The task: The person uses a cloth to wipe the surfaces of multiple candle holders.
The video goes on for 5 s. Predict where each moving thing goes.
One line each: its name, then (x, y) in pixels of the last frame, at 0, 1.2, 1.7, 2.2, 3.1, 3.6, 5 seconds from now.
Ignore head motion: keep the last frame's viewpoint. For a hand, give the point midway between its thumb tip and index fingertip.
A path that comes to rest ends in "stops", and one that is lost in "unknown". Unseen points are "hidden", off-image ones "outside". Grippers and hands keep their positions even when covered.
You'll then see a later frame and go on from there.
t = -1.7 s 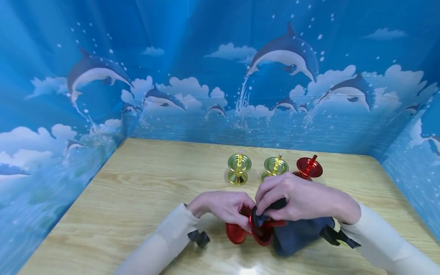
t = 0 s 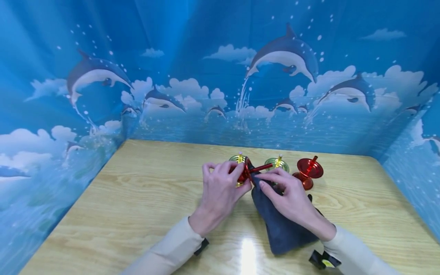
red metal candle holder: (244, 173) (243, 178) (248, 179) (251, 174) (252, 166) stops
dark gray and yellow cloth: (285, 221) (278, 217) (278, 218) (276, 216) (271, 215) stops
right hand: (257, 179) (261, 180) (261, 180) (264, 176) (265, 172) (264, 172) (265, 168)

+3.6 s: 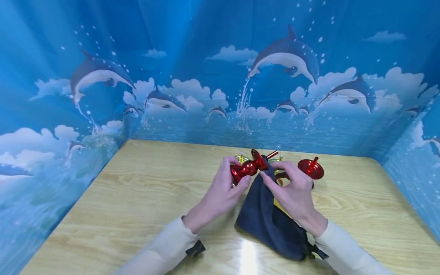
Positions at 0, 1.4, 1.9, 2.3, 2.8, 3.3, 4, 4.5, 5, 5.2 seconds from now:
red metal candle holder: (250, 167) (253, 168) (250, 167) (245, 169) (239, 171) (240, 177) (237, 172) (242, 177) stops
left hand: (245, 170) (248, 174) (240, 163) (236, 163) (237, 167) (241, 173) (238, 167) (246, 173) (245, 176) (243, 171)
right hand: (265, 172) (266, 168) (262, 170) (256, 172) (247, 176) (250, 179) stops

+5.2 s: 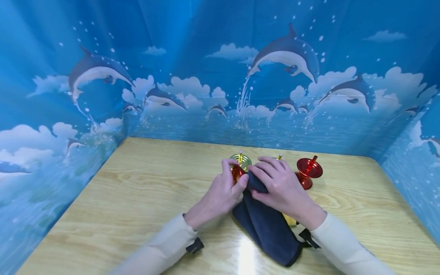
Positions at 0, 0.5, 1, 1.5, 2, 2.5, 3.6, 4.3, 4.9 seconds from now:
dark gray and yellow cloth: (267, 219) (266, 219) (267, 220) (264, 218) (264, 208) (265, 215) (261, 218) stops
left hand: (242, 170) (245, 170) (244, 173) (238, 166) (242, 178) (240, 178) (240, 170) stops
right hand: (249, 180) (250, 179) (249, 180) (247, 177) (257, 166) (247, 179) stops

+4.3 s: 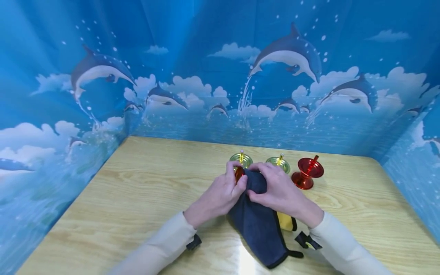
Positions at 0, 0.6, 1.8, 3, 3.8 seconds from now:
red metal candle holder: (239, 174) (239, 174) (235, 178) (239, 172) (222, 164)
dark gray and yellow cloth: (261, 218) (260, 217) (258, 216) (262, 209) (291, 206)
left hand: (243, 171) (243, 169) (235, 170) (237, 177) (224, 168)
right hand: (247, 181) (246, 180) (246, 182) (267, 178) (318, 177)

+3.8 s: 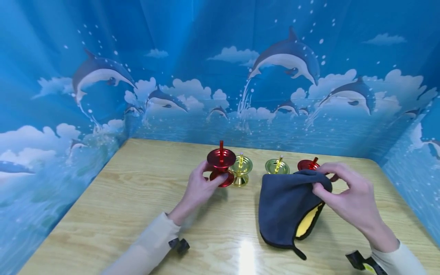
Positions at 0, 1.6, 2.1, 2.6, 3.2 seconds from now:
red metal candle holder: (221, 166) (210, 160) (212, 164) stops
dark gray and yellow cloth: (290, 207) hidden hidden (380, 186) (343, 189)
left hand: (224, 170) (210, 162) stops

